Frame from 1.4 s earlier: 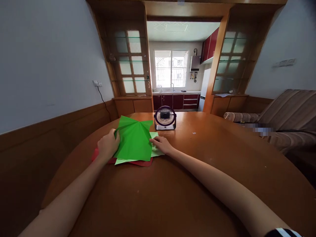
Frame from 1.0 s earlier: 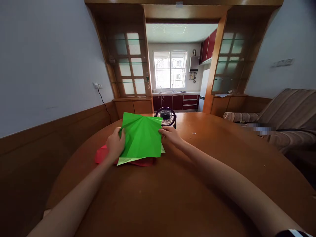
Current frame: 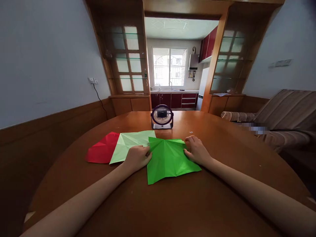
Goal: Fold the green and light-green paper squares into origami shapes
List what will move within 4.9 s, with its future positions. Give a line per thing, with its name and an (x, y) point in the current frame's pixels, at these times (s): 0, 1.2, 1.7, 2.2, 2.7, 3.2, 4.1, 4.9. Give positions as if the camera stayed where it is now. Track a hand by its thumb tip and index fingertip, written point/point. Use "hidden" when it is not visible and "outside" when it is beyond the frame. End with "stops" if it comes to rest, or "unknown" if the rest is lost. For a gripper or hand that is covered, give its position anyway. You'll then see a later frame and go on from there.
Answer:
left hand: (151, 152)/(146, 156) (169, 153)/(168, 149) (170, 154)/(170, 144) (175, 153)/(171, 142) (170, 155)/(167, 141) (164, 156)/(161, 142) (159, 157)/(155, 143) (159, 157)/(156, 143)
right hand: (185, 149)/(184, 143) (183, 152)/(179, 149) (183, 151)/(179, 149) (183, 151)/(178, 147) (182, 151)/(177, 147) (181, 151)/(178, 147) (159, 153)/(159, 144) (170, 152)/(173, 141)

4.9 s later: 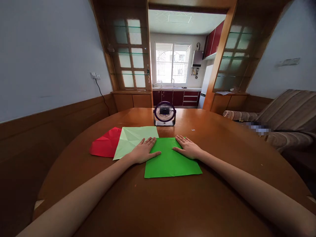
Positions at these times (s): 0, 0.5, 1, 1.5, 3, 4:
bright green paper square: (171, 158) (172, 157) (172, 156) (173, 154) (176, 144) (173, 145)
left hand: (161, 153)/(158, 139) (162, 153)/(161, 140) (167, 167)/(171, 152) (171, 172)/(176, 157) (164, 156)/(166, 159) (160, 150)/(156, 132)
right hand: (172, 149)/(175, 137) (178, 148)/(176, 138) (184, 152)/(177, 149) (191, 157)/(184, 150) (203, 140)/(193, 149) (192, 143)/(189, 135)

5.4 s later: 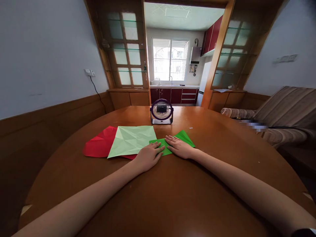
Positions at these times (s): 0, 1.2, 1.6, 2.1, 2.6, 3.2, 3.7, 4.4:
left hand: (162, 153)/(165, 148) (162, 153)/(164, 145) (163, 153)/(164, 145) (176, 150)/(173, 141) (157, 154)/(158, 145) (156, 154)/(157, 145) (159, 149)/(154, 140) (158, 148)/(159, 138)
right hand: (166, 147)/(164, 139) (169, 149)/(167, 138) (178, 145)/(177, 135) (179, 145)/(177, 135) (178, 145)/(177, 135) (170, 151)/(168, 141) (184, 147)/(181, 138) (182, 147)/(176, 135)

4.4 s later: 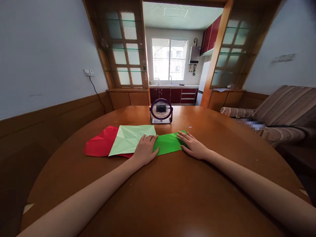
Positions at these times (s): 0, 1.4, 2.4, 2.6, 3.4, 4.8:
left hand: (158, 147)/(158, 137) (157, 148)/(157, 137) (158, 146)/(160, 137) (158, 147)/(159, 141) (149, 146)/(152, 143) (166, 157)/(163, 160)
right hand: (181, 146)/(176, 135) (167, 145)/(168, 146) (176, 155)/(169, 150) (179, 163)/(173, 155) (187, 162)/(181, 160) (180, 146)/(182, 150)

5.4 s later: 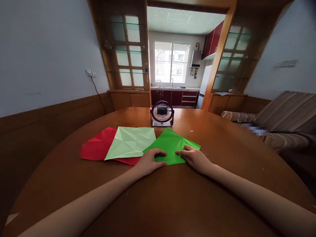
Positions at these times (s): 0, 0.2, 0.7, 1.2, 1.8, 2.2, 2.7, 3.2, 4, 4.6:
left hand: (167, 164)/(168, 158) (166, 163)/(170, 159) (165, 162)/(173, 159) (167, 163)/(174, 159) (179, 162)/(181, 155) (180, 163)/(179, 152) (168, 165)/(169, 151) (164, 166)/(168, 162) (168, 165)/(170, 164) (168, 163)/(171, 159)
right hand: (182, 155)/(175, 154) (182, 155)/(175, 155) (183, 154)/(175, 153) (182, 154)/(175, 153) (184, 151)/(181, 151) (189, 158)/(185, 162) (187, 169)/(177, 165) (187, 170)/(180, 165) (197, 163)/(199, 167) (193, 169)/(188, 169)

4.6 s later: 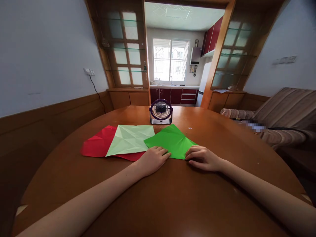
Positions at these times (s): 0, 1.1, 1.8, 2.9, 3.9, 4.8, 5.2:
bright green paper square: (172, 144) (181, 162) (181, 164) (181, 169) stops
left hand: (167, 158)/(170, 155) (168, 161)/(169, 159) (160, 159)/(165, 162) (165, 154)/(166, 156) (174, 160)/(175, 147) stops
right hand: (190, 163)/(186, 163) (176, 139)/(178, 138) (179, 144)/(184, 142) (184, 149)/(179, 151) (186, 156)/(177, 153) (193, 157)/(185, 153) (195, 156)/(191, 155)

